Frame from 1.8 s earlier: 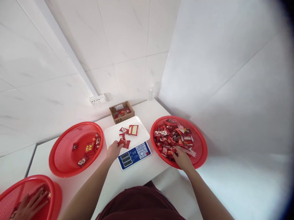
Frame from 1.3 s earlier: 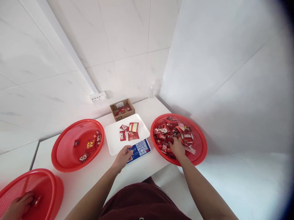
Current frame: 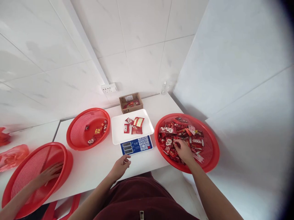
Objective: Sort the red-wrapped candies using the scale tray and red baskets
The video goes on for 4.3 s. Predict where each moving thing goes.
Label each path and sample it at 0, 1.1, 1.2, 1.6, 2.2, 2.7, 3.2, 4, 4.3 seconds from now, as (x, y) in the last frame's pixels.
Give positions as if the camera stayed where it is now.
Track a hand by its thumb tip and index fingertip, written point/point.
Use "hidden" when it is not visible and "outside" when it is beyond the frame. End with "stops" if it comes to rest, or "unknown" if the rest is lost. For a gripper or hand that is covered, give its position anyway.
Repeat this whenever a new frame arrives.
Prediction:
red plastic basket: (89, 129) (89, 129) (89, 129) (89, 129) (89, 129) (87, 132) (65, 179) (19, 186) (19, 186)
red plastic basket: (36, 179) (36, 179) (36, 179) (36, 179) (36, 179) (36, 179) (40, 142) (77, 134) (83, 137)
tiny red candy: (175, 142) (147, 133) (142, 131) (132, 126) (125, 127) stops
left hand: (131, 161)/(131, 158) (127, 164)/(128, 160) (127, 165)/(127, 161) (123, 172)/(123, 167) (94, 157)/(88, 152) (78, 145)/(65, 141) (56, 155)/(65, 143) (79, 150)/(85, 145) (96, 153)/(100, 147)
right hand: (176, 145)/(174, 141) (152, 132)/(148, 131) (147, 130)/(143, 128) (133, 133)/(132, 125) (144, 135)/(145, 129) (157, 147)/(161, 141) (153, 148)/(156, 142) (135, 134)/(134, 130) (130, 131)/(129, 131)

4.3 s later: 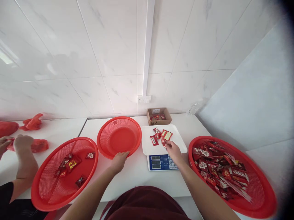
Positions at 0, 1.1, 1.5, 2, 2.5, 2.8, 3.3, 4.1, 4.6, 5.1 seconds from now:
red plastic basket: (119, 137) (121, 139) (121, 140) (121, 139) (121, 139) (121, 139) (119, 130) (120, 128) stops
red snack packet with yellow label: (167, 135) (168, 133) (164, 129) (131, 132) stops
dark red square packet: (164, 142) (125, 137) stops
tiny red candy: (158, 136) (158, 136) (158, 136) (161, 142) hidden hidden hidden hidden hidden hidden
left hand: (126, 158)/(128, 153) (125, 161)/(130, 155) (125, 162)/(130, 155) (125, 162)/(130, 156) (125, 161)/(130, 155) (125, 161)/(129, 154) (124, 147)/(126, 142) (142, 152)/(140, 143) (164, 160)/(161, 148) (165, 150)/(166, 152)
right hand: (165, 143)/(162, 143) (161, 138)/(160, 130) (164, 131)/(164, 125) (162, 144)/(158, 142) (155, 139)/(153, 132) (161, 141)/(157, 139) (166, 143)/(165, 136) (210, 174)/(208, 166) (219, 160)/(222, 160) (169, 153)/(164, 149)

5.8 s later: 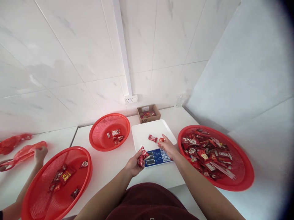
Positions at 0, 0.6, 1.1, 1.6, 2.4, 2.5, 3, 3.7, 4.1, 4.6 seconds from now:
small orange-red candy: (161, 140) (158, 134) stops
red KitKat-style packet: (144, 153) (146, 160) (143, 160) (140, 160) (150, 163) (154, 154) (157, 143) stops
dark red packet with round logo: (141, 161) (141, 171) (139, 174) (136, 172) (142, 175) (141, 173) (147, 169) (154, 176) (154, 174) (151, 173)
large red snack packet: hidden hidden hidden (197, 150) (150, 129) stops
left hand: (142, 149)/(144, 155) (148, 159)/(148, 159) (145, 160)/(144, 161) (141, 159)/(140, 160) (147, 163)/(146, 162) (145, 159)/(144, 161) (146, 167)/(142, 161) (154, 171)/(151, 174) (152, 169)/(149, 172) (149, 168)/(147, 172)
right hand: (159, 140)/(161, 133) (180, 148)/(178, 144) (193, 160)/(191, 152) (200, 152)/(197, 150) (150, 159)/(151, 161) (154, 151)/(154, 153) (156, 160)/(155, 160) (157, 169)/(157, 171) (195, 162)/(195, 156) (196, 151)/(194, 149)

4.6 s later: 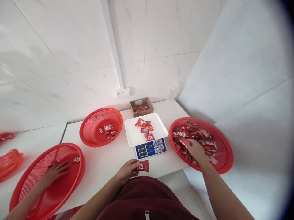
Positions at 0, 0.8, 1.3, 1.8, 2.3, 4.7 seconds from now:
red plastic basket: (47, 182) (47, 182) (47, 182) (47, 182) (47, 182) (34, 171)
red plastic basket: (102, 126) (102, 126) (102, 126) (102, 126) (102, 126) (103, 143)
red snack packet with yellow label: (108, 127) (108, 127) (108, 127) (108, 127) (108, 127) (108, 143)
small red candy with white logo: (101, 130) (101, 130) (101, 130) (101, 130) (101, 130) (106, 137)
dark red packet with round logo: (143, 166) (139, 164) (139, 177) (149, 175) hidden hidden
small red candy bar: (185, 142) (138, 134) stops
left hand: (140, 161)/(139, 164) (136, 163)/(135, 164) (140, 173)/(138, 175) (148, 167)/(146, 172) (150, 158)/(147, 161) (84, 147)/(77, 137)
right hand: (185, 142)/(183, 140) (137, 165)/(134, 161) (139, 171)/(136, 180) (149, 169)/(149, 180) (192, 146)/(189, 144) (177, 155)/(178, 150)

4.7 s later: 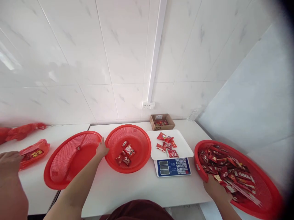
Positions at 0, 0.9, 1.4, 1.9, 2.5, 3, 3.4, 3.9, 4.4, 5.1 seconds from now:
red plastic basket: (73, 159) (103, 136) (110, 133) (121, 137) (129, 141) stops
red plastic basket: (128, 148) (61, 197) (74, 175) stops
red snack packet with yellow label: (130, 150) (98, 159) (75, 165) stops
red and white candy: (167, 145) (167, 145) (167, 145) (167, 145) (167, 145) (167, 145) (167, 145) (167, 145) (166, 145) (133, 144)
small orange-red candy: (173, 144) (173, 144) (173, 144) (173, 144) (173, 144) (173, 144) (173, 144) (173, 144) (173, 144) (172, 135)
red KitKat-style packet: (173, 153) (173, 153) (173, 153) (173, 153) (173, 153) (173, 153) (173, 153) (173, 151) (121, 142) (121, 142)
small red candy bar: (161, 147) (161, 147) (161, 147) (161, 147) (161, 147) (161, 149) (135, 148) (128, 157) stops
left hand: (108, 149)/(102, 138) (96, 157)/(98, 151) (61, 139)/(58, 126) (109, 154)/(112, 152) (143, 156)/(137, 153) (157, 152)/(162, 147) (144, 155)/(141, 148) (139, 162)/(138, 157) stops

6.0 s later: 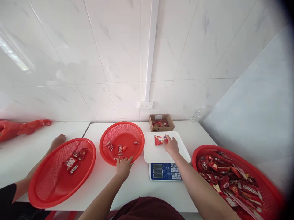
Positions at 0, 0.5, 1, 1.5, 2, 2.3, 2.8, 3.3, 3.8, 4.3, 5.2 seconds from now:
red plastic basket: (122, 144) (122, 143) (119, 138) (121, 136) stops
large red snack packet: (160, 140) (159, 142) (127, 143) stops
flat red packet with gold print: hidden hidden hidden hidden hidden (217, 190) (205, 178) (160, 174) (152, 177) (158, 181) (165, 184)
red and white candy: hidden hidden hidden hidden hidden hidden (213, 166) (170, 147) (166, 141) stops
small bright red packet: hidden hidden hidden hidden hidden hidden (215, 171) (172, 158) (169, 148) stops
handful of red and pink candies: hidden hidden hidden hidden hidden hidden hidden hidden hidden (241, 197) (207, 176)
left hand: (132, 162)/(132, 157) (131, 162)/(132, 157) (130, 153)/(130, 149) (143, 158)/(141, 149) (152, 178)/(153, 168) (155, 179)/(157, 170) (182, 179)/(175, 167) (162, 168)/(158, 163) (153, 172)/(151, 171) (160, 177)/(159, 176) (167, 180)/(164, 174)
right hand: (163, 141)/(164, 135) (163, 142)/(162, 140) (166, 148)/(164, 142) (204, 183)/(212, 174) (212, 183)/(211, 175) (222, 181)/(221, 178) (206, 167)/(204, 165) (168, 152)/(167, 151) (174, 150)/(177, 147) (237, 199)/(245, 193) (209, 176)/(205, 172)

